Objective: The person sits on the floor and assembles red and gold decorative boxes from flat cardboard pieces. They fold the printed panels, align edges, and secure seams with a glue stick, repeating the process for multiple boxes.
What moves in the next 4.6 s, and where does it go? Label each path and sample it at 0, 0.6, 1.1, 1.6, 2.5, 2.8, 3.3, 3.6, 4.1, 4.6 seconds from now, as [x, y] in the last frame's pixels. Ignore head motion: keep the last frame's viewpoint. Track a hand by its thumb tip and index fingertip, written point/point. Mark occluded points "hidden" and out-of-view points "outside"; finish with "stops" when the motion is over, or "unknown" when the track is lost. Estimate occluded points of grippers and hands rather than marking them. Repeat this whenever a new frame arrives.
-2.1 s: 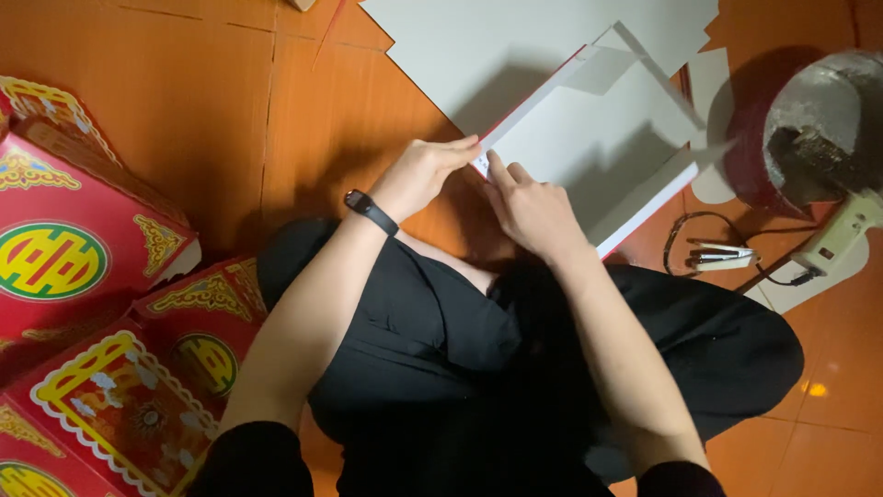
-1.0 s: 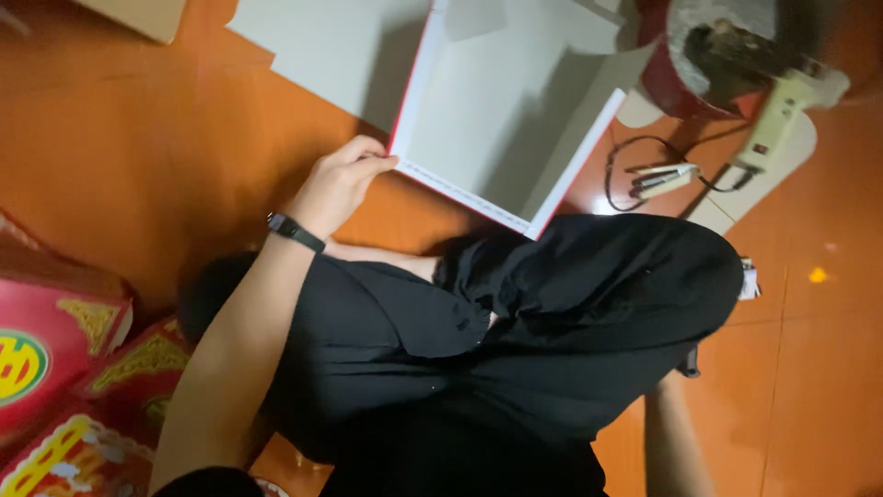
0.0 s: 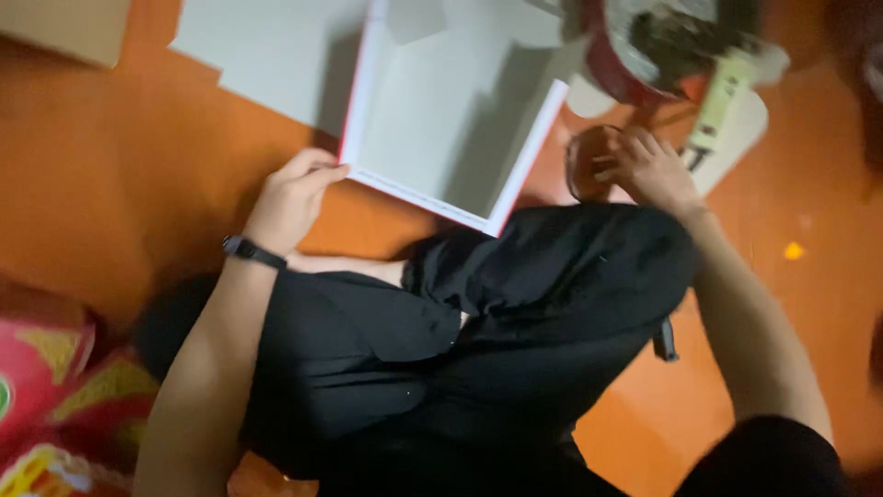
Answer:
red and gold cardboard box: [455, 117] [431, 104] [432, 123] [426, 122] [430, 119] [423, 110] [397, 149] [439, 117] [422, 114] [426, 159]
cream stapler: [531, 172] [392, 185] [398, 185] [397, 183] [416, 172] [410, 191] [508, 197] [645, 123] [604, 134] [604, 134]
left hand: [325, 178]/[350, 171] [331, 170]/[354, 166] [340, 166]/[352, 156] [345, 178]/[356, 174] [359, 182]/[346, 175] [324, 162]/[319, 129] [316, 121]/[322, 105] [334, 131]/[339, 129] [296, 121]/[304, 99] [334, 138]/[341, 126]
right hand: [614, 172]/[611, 147] [383, 207]/[383, 170] [376, 207]/[375, 174] [377, 209]/[373, 173] [368, 178]/[382, 179] [357, 198]/[355, 191] [474, 226]/[454, 190] [629, 122]/[608, 100] [543, 51]/outside [492, 118]/[484, 89]

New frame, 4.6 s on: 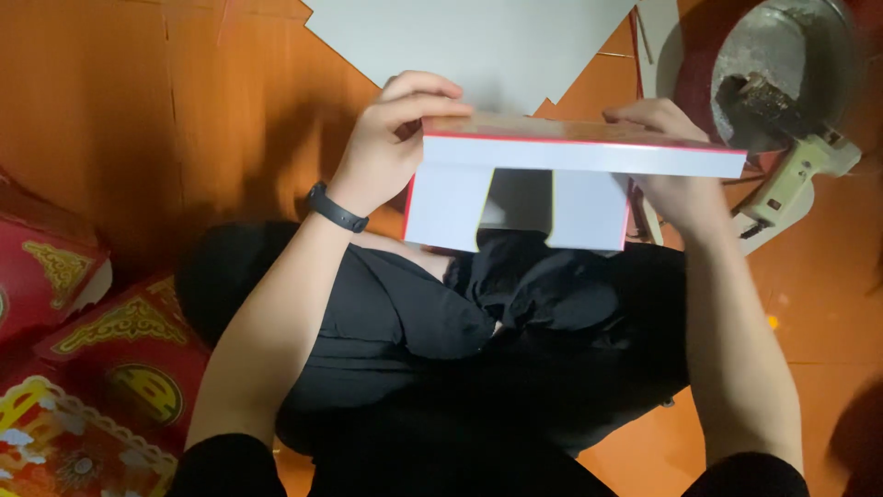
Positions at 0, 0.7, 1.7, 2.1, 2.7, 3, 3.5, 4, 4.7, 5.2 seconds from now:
red and gold cardboard box: [538, 173] [509, 212] [520, 131] [513, 183] [476, 191] [485, 194] [489, 184] [482, 184] [495, 172] [506, 173]
left hand: [454, 126]/[469, 117] [423, 280]/[437, 246] [420, 200]/[422, 148] [417, 202]/[416, 136] [410, 149]/[403, 112] [425, 163]/[408, 114] [428, 155]/[414, 119] [416, 150]/[423, 133] [403, 120]/[412, 106] [408, 120]/[420, 107]
right hand: [613, 149]/[612, 118] [569, 285]/[609, 202] [605, 208]/[622, 123] [608, 190]/[617, 152] [517, 167]/[522, 136] [449, 155]/[433, 121] [454, 159]/[433, 133] [555, 140]/[552, 120] [600, 144]/[607, 124] [621, 143]/[624, 137]

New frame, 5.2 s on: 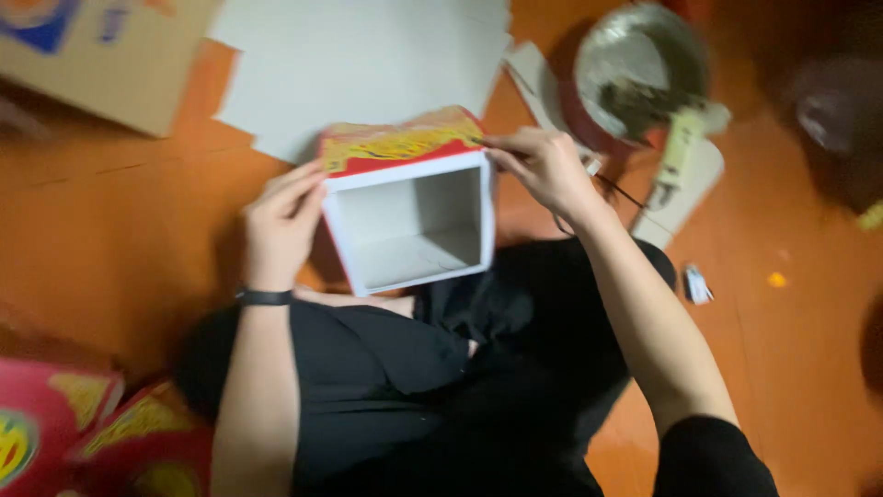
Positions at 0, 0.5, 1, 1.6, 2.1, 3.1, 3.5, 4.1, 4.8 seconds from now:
red and gold cardboard box: [410, 204] [412, 195] [412, 196] [406, 207] [417, 217] [415, 216] [417, 205] [388, 161] [320, 232]
cream stapler: [593, 163] [593, 163] [592, 174] [635, 160] [405, 231] [383, 219] [362, 218] [343, 223] [379, 247]
left hand: [322, 187]/[326, 175] [325, 180]/[327, 169] [323, 182]/[329, 174] [324, 182]/[327, 176] [336, 195]/[338, 189] [336, 196]/[341, 191] [323, 196]/[332, 191] [281, 218]/[307, 209] [343, 140]/[373, 119]
right hand: [490, 156]/[492, 151] [698, 284]/[702, 278] [580, 212]/[580, 178] [619, 177]/[634, 146] [393, 269]/[394, 240] [368, 211]/[370, 197] [349, 221]/[352, 206] [326, 237]/[324, 214] [341, 261]/[340, 232]

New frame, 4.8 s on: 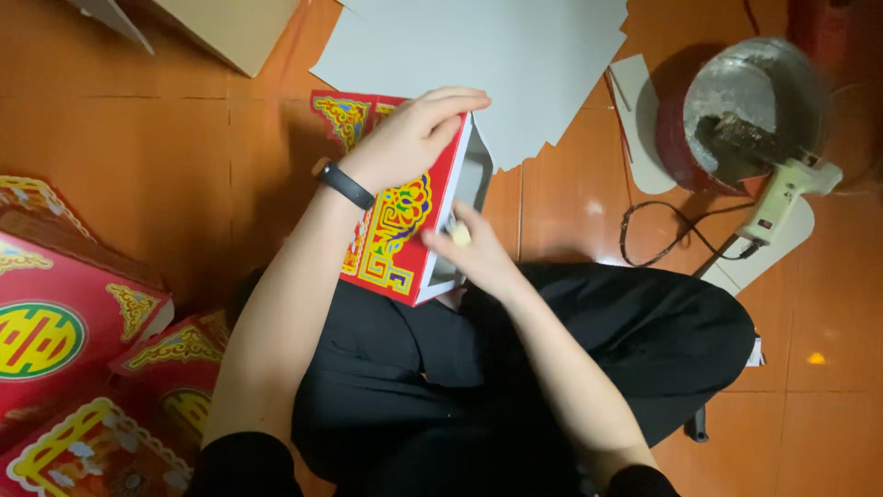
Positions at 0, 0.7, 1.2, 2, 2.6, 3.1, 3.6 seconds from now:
red and gold cardboard box: [407, 204] [404, 201] [404, 199] [413, 195] [460, 202] [353, 409] outside
cream stapler: [458, 233] [494, 214] [488, 162] [486, 166] [423, 287] [431, 312] [438, 330]
left hand: [455, 116]/[491, 101] [478, 116]/[481, 123] [478, 112]/[480, 120] [493, 115]/[489, 117] [404, 287]/[409, 253] [175, 330]/[215, 309] outside
right hand: [422, 239]/[421, 209] [477, 185]/[464, 174] [511, 134]/[447, 131] [503, 143]/[451, 132] [417, 297]/[410, 239] [440, 392]/[371, 423] [454, 343]/[434, 314]

